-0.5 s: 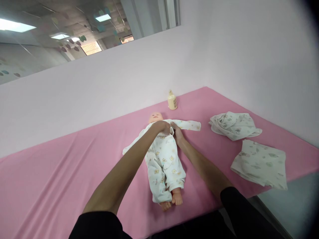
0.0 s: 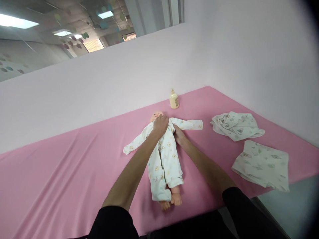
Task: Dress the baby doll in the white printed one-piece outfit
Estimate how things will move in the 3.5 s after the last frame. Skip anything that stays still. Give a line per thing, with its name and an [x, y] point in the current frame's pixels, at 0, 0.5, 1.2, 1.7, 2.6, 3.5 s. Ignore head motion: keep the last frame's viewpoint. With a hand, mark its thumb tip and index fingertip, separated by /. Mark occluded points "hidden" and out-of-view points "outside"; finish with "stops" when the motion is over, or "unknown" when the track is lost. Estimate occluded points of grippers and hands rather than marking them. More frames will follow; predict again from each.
baby doll: [163, 153] [163, 153] [154, 158] stops
left hand: [164, 122]/[167, 122] [156, 132]/[154, 130] [159, 199]/[155, 186] [155, 206]/[151, 197] [161, 214]/[163, 205] [154, 225]/[152, 213]
right hand: [171, 124]/[169, 126] [172, 125]/[171, 128] [187, 188]/[182, 186] [192, 208]/[188, 207] [185, 213]/[179, 205] [194, 217]/[187, 208]

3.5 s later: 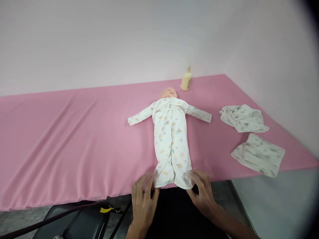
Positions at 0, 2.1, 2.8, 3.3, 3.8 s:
left hand: [155, 186]/[156, 176] [154, 126]/[155, 122] [154, 125]/[153, 126] [150, 131]/[152, 132] [164, 129]/[166, 132]
right hand: [191, 184]/[189, 177] [187, 125]/[187, 126] [187, 122]/[187, 124] [189, 128]/[190, 131] [177, 130]/[179, 133]

